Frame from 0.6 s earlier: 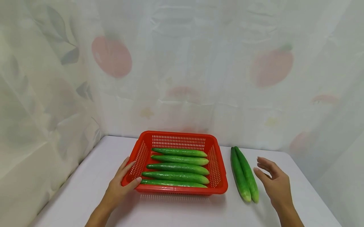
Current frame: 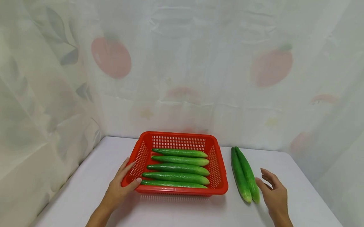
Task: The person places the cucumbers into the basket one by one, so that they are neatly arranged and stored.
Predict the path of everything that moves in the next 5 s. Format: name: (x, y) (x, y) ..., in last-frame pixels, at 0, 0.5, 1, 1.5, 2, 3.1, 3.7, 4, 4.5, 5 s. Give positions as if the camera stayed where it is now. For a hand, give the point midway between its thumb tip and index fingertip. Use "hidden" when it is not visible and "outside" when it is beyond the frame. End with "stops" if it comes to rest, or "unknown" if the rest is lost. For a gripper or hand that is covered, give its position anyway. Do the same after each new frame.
green cucumber: (249, 174) (249, 174) (248, 173) (248, 173) (249, 173) (258, 172) (258, 166) (258, 163) (254, 158) (242, 155)
right hand: (256, 174) (254, 177) (251, 181) (249, 182) (253, 185) (270, 184) (273, 180) (272, 177) (271, 171) (261, 168)

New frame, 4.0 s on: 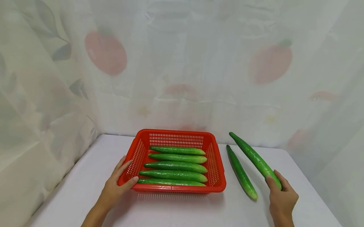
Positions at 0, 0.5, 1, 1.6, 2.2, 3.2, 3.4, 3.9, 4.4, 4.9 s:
green cucumber: (257, 160) (252, 155) (240, 152) (221, 155) (201, 155) (180, 158) (178, 160) (175, 164) stops
right hand: (270, 174) (269, 169) (259, 166) (240, 163) (220, 160) (196, 156) (192, 157) (189, 160) (190, 158) (204, 153)

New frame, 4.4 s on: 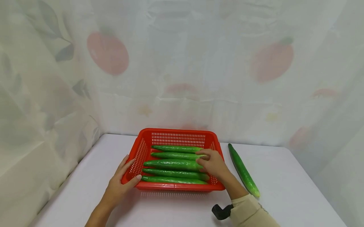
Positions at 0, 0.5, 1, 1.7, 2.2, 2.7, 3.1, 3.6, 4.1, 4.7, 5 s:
right hand: (192, 157) (206, 152) (225, 150) (254, 160) (259, 166) (258, 171) (256, 172) (253, 176) (249, 180) stops

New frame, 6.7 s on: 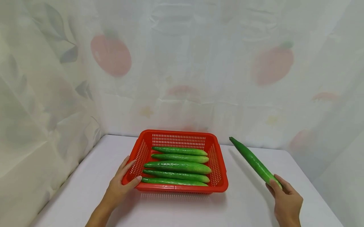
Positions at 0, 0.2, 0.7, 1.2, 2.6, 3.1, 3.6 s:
green cucumber: (255, 163) (256, 160) (254, 153) (242, 149) (195, 148) (185, 152) (182, 154)
right hand: (271, 178) (272, 173) (272, 167) (262, 161) (215, 150) (203, 151) (198, 151)

